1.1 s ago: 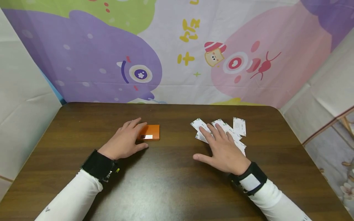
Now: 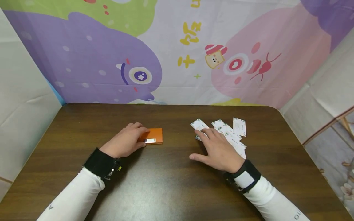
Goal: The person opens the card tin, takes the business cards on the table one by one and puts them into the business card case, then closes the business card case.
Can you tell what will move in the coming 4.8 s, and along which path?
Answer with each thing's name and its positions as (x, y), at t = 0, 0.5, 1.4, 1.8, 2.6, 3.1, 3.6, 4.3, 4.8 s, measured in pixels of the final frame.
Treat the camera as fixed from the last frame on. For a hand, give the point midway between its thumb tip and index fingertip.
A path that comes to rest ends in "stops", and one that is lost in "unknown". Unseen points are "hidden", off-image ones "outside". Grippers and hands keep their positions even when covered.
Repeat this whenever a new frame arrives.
orange business card case: (150, 136) (158, 143) (172, 154) (175, 157) (175, 160) (175, 159) (174, 159) (173, 158) (173, 156)
left hand: (147, 137) (154, 143) (167, 154) (169, 159) (169, 161) (168, 160) (167, 156) (161, 146) (161, 142)
right hand: (190, 142) (187, 144) (179, 151) (178, 155) (178, 157) (178, 157) (180, 155) (183, 145) (182, 142)

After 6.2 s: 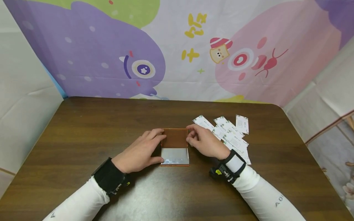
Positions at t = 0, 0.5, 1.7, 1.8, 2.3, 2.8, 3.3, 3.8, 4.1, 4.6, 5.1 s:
white floral business card: (236, 142) (236, 142) (236, 142) (236, 142) (236, 142) (236, 142) (236, 142) (236, 142) (235, 141) (233, 139) (226, 135)
right hand: (184, 132) (184, 133) (197, 131) (200, 131) (219, 132) (230, 135) (235, 142) (236, 142) (238, 139) (239, 135) (231, 131)

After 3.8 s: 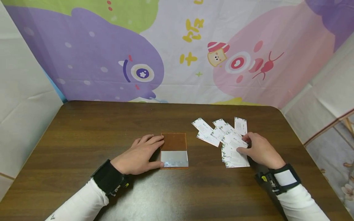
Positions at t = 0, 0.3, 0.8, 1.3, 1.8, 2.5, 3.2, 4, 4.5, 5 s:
white floral business card: (235, 144) (233, 143) (232, 141) (224, 137) (215, 134) (199, 135) (182, 141) (174, 148) (174, 152) (174, 155)
right hand: (235, 144) (237, 141) (237, 136) (229, 133) (221, 130) (205, 129) (188, 133) (180, 138) (179, 142) (179, 146)

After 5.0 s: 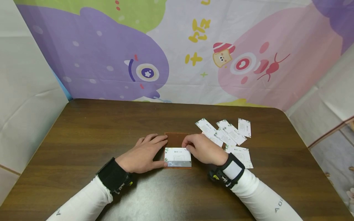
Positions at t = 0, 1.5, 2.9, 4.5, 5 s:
right hand: (183, 146) (182, 149) (199, 147) (226, 147) (234, 151)

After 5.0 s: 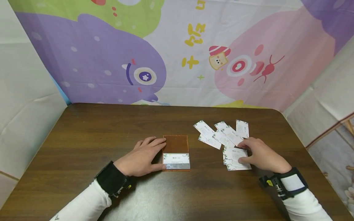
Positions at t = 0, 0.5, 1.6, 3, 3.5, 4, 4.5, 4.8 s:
white floral business card: (235, 155) (236, 155) (233, 152) (208, 143) (196, 144) (187, 145) (180, 147) (177, 149)
right hand: (233, 152) (235, 153) (236, 144) (212, 136) (202, 135) (192, 136) (185, 138) (182, 140)

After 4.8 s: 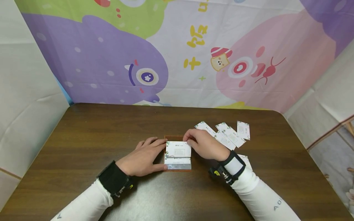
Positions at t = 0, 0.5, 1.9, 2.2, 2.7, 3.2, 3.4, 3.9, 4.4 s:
white floral business card: (179, 149) (178, 151) (177, 160) stops
right hand: (184, 140) (182, 142) (182, 151) (183, 150) (188, 148) (199, 147) (203, 147) (215, 149) (228, 154)

